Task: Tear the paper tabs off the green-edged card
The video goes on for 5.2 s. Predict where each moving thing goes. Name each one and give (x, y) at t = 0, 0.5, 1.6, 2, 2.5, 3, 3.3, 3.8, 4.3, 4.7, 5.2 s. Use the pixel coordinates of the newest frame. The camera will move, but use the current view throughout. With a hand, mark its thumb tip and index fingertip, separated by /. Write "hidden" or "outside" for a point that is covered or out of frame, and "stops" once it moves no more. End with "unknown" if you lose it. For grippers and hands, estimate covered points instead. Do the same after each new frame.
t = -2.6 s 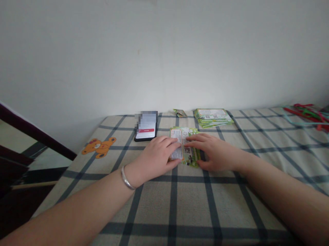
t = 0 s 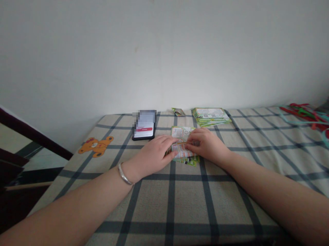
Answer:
green-edged printed paper leaflet: (184, 150) (184, 149) (183, 148) (184, 149) (183, 153) (183, 153) (183, 154) (185, 156) (183, 152) (184, 149) (182, 147)
left hand: (177, 152)/(179, 142) (177, 153)/(182, 147) (177, 152)/(180, 141) (177, 152)/(179, 140) (175, 153)/(174, 142) (175, 153)/(172, 145) (175, 153)/(171, 147) (174, 151)/(176, 143) (174, 146)/(173, 147) (173, 143)/(175, 138) (171, 141)/(174, 136)
right hand: (186, 146)/(189, 146) (185, 144)/(187, 138) (183, 145)/(189, 138) (184, 147)/(189, 141) (182, 149)/(187, 142) (182, 150)/(186, 142) (182, 150)/(185, 142) (183, 148)/(188, 146) (186, 148)/(186, 142) (187, 144)/(187, 140) (188, 141)/(188, 135)

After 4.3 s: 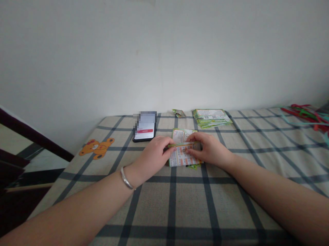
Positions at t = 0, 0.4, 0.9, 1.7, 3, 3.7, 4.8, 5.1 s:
left hand: (175, 148)/(175, 149) (174, 146)/(177, 141) (172, 144)/(175, 139) (172, 142)/(174, 138) (171, 143)/(174, 142) (172, 143)/(171, 140) (173, 145)/(174, 146) (173, 145)/(173, 146)
right hand: (187, 150)/(187, 145) (189, 146)/(188, 142) (189, 143)/(190, 138) (189, 141)/(191, 138) (191, 141)/(189, 141) (191, 141)/(192, 139) (193, 143)/(191, 144) (192, 144)/(190, 144)

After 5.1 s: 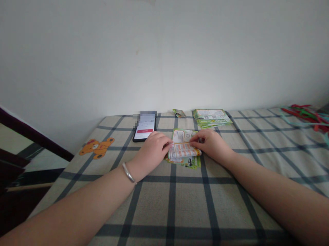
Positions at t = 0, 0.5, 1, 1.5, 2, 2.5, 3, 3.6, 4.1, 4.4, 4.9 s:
left hand: (172, 145)/(173, 145) (172, 145)/(173, 143) (174, 150)/(176, 151) (176, 153)/(177, 152) (174, 154)/(177, 150) (175, 155)/(178, 154) (176, 155)/(178, 156) stops
right hand: (192, 143)/(190, 144) (191, 143)/(189, 143) (190, 146)/(187, 147) (189, 152)/(186, 146) (189, 154)/(187, 146) (189, 153)/(186, 146) (189, 153)/(187, 147) (189, 153)/(186, 147) (189, 153)/(187, 147) (190, 153)/(187, 153) (190, 162)/(185, 164)

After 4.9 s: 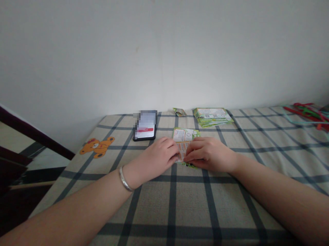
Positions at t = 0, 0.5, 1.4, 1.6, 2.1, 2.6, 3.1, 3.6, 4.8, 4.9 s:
left hand: (178, 157)/(178, 156) (180, 161)/(183, 164) (178, 163)/(181, 165) (178, 164)/(180, 165) (177, 162)/(183, 164) (175, 161)/(180, 167) (171, 162)/(175, 168) (168, 162)/(173, 169) (166, 165)/(167, 169) (171, 166)/(169, 165)
right hand: (191, 162)/(186, 164) (191, 163)/(186, 164) (191, 163)/(185, 165) (192, 163)/(185, 165) (191, 163)/(187, 166) (196, 163)/(192, 167) (201, 162)/(198, 167) (204, 162)/(200, 167) (209, 162)/(203, 165) (206, 161)/(202, 163)

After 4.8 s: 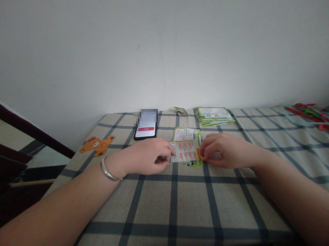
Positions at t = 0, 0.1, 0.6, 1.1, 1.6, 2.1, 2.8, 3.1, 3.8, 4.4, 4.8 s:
green-edged printed paper leaflet: (185, 151) (185, 151) (184, 150) (183, 146) (183, 145) (185, 146) (187, 148) stops
left hand: (167, 162)/(167, 167) (172, 164)/(170, 162) (174, 159)/(177, 158) (177, 155)/(175, 154) (174, 153)/(171, 153) (178, 161)/(180, 155) (175, 166)/(187, 161) (174, 165)/(186, 161) (173, 166)/(184, 161) (172, 161)/(182, 155) (171, 156)/(181, 139)
right hand: (211, 160)/(205, 164) (208, 159)/(204, 161) (197, 157)/(192, 155) (192, 155)/(195, 155) (198, 155)/(192, 152) (202, 158)/(192, 159) (200, 158)/(197, 158) (198, 154)/(196, 155) (205, 154)/(197, 155) (196, 146)/(192, 141) (194, 149)/(189, 146)

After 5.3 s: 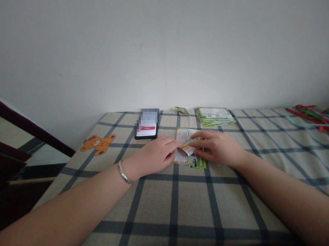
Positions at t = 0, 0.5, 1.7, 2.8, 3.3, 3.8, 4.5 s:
left hand: (175, 153)/(183, 147) (177, 154)/(183, 151) (178, 152)/(182, 149) (178, 148)/(183, 145) (181, 143)/(182, 142) (182, 145)/(182, 144) (178, 142)/(181, 140)
right hand: (196, 151)/(188, 146) (195, 151)/(188, 146) (194, 152)/(188, 148) (191, 156)/(187, 148) (191, 155)/(187, 144) (190, 156)/(186, 144) (193, 143)/(190, 135)

